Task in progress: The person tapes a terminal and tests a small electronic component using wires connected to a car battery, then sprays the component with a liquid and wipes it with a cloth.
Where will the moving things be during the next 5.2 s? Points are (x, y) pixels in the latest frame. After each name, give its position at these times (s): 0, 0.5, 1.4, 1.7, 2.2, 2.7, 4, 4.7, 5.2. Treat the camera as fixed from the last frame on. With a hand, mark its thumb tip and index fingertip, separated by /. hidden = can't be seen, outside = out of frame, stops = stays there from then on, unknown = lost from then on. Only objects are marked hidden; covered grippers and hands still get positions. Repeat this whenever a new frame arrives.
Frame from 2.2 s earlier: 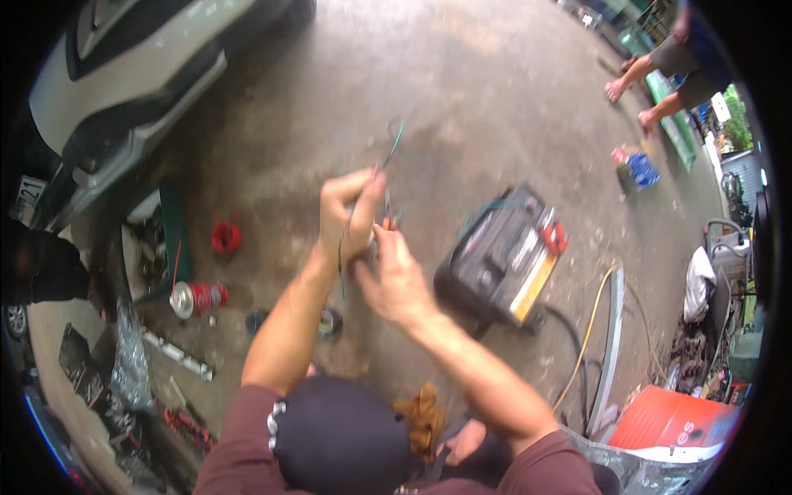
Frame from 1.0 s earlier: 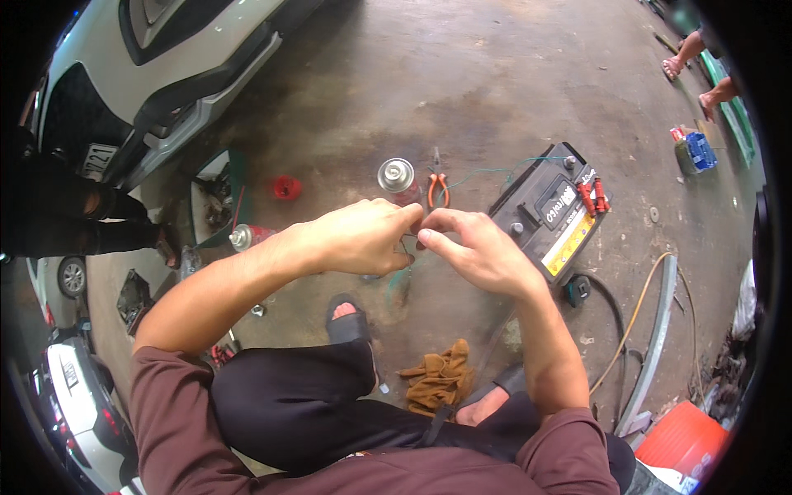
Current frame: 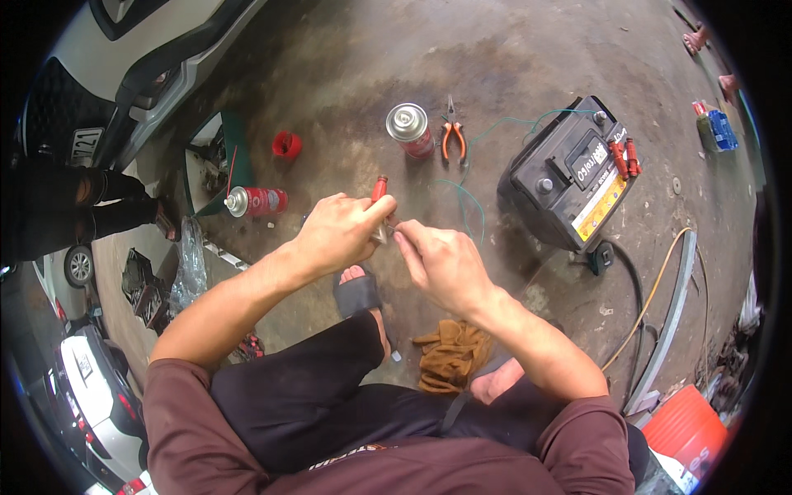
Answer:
red fuel injector: (379, 191) (317, 165) (394, 268) (461, 223) (562, 151) (624, 157) (616, 170) stops
red fuel injector: (619, 160) (619, 160) (619, 160) (619, 160) (619, 160) hidden (421, 224) (417, 214) (420, 216)
small white plastic adapter piece: (380, 233) (327, 194) (326, 226) (326, 237) (365, 245) (329, 224) (374, 230) (389, 202) (395, 216)
thin green wire with black tip: (460, 198) (458, 212) (464, 241) stops
left hand: (365, 230)/(384, 208) (339, 183)/(325, 182) (301, 149)/(296, 176) (339, 235)/(323, 252) (388, 244)/(362, 257) (341, 222)/(333, 234) (391, 205)/(402, 221) (391, 191)/(413, 200) (384, 185)/(421, 190)
right hand: (399, 237)/(406, 236) (412, 245)/(416, 242) (393, 284)/(396, 272) (584, 209)/(569, 211) (555, 167)/(558, 159) (622, 162)/(634, 152) (413, 235)/(425, 214) (413, 216)/(411, 215) (419, 218)/(417, 222)

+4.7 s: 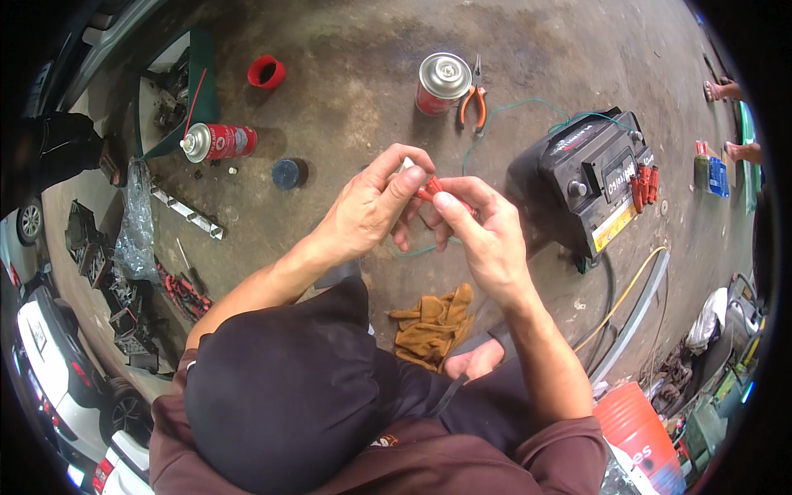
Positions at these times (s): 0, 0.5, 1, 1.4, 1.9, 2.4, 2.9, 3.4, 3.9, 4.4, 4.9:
red fuel injector: (436, 192) (436, 194) (440, 200) (456, 221) (373, 143) (375, 161) (394, 171) (400, 183) (399, 185) (395, 200) (364, 156)
small white plastic adapter piece: (406, 173) (411, 192) (418, 192) (428, 215) (341, 145) (369, 192) (388, 203) (392, 219) (390, 220) (392, 236) (360, 172)
thin green wire with black tip: (455, 215) (455, 215) (455, 215) (455, 215) (455, 215) (468, 193) (446, 205) (437, 213) (436, 217) (426, 168) (417, 128)
left hand: (416, 162)/(433, 175) (410, 155)/(442, 162) (412, 174)/(444, 186) (418, 217)/(443, 186) (343, 136)/(367, 127) (382, 203)/(382, 156) (393, 219)/(406, 172) (398, 237)/(413, 187) (397, 241)/(413, 189) (392, 252)/(409, 207) (370, 183)/(368, 152)
right hand: (437, 198)/(427, 192) (443, 201)/(430, 200) (435, 215)/(439, 201) (445, 233)/(449, 216) (492, 174)/(499, 162) (407, 196)/(421, 194) (432, 203)/(432, 192) (424, 215)/(429, 204) (425, 222)/(430, 212) (421, 231)/(421, 222) (392, 189)/(402, 192)

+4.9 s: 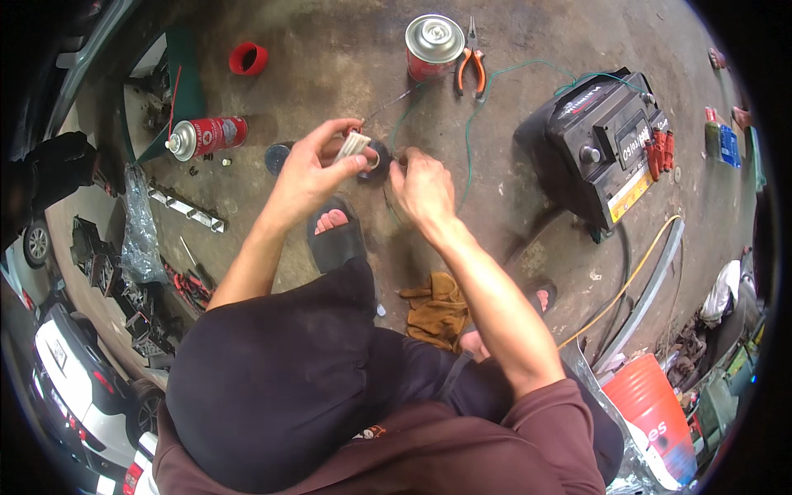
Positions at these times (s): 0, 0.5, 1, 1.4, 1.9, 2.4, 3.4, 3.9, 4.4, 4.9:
red fuel injector: (355, 131) (315, 113) (376, 136) (383, 146) (385, 143) (390, 145) (376, 165) (357, 150) (314, 122) (336, 92)
small white plastic adapter piece: (353, 148) (319, 133) (373, 170) (385, 184) (388, 190) (392, 190) (368, 202) (348, 186) (300, 158) (334, 101)
thin green wire with black tip: (411, 97) (313, 42) (445, 91) (441, 87) (460, 95) (459, 92) (448, 121) (413, 97) (376, 43) (574, 73)
thin green wire with black tip: (470, 130) (484, 127) (487, 121) (491, 130) (485, 122) (481, 121) (486, 125) (468, 136) (437, 185) (472, 142)
left hand: (364, 160)/(360, 127) (327, 137)/(316, 103) (383, 184)/(385, 131) (390, 203)/(398, 152) (386, 210)/(402, 151) (389, 212)/(408, 149) (374, 218)/(385, 171) (383, 201)/(360, 162) (324, 146)/(314, 140) (331, 97)/(339, 77)
right hand: (390, 163)/(402, 165) (404, 158)/(419, 163) (409, 160)/(405, 145) (414, 176)/(416, 168) (422, 180)/(432, 175) (427, 186)/(440, 179) (471, 154)/(467, 160) (398, 178)/(419, 142) (443, 121)/(447, 111) (699, 155)/(686, 136)

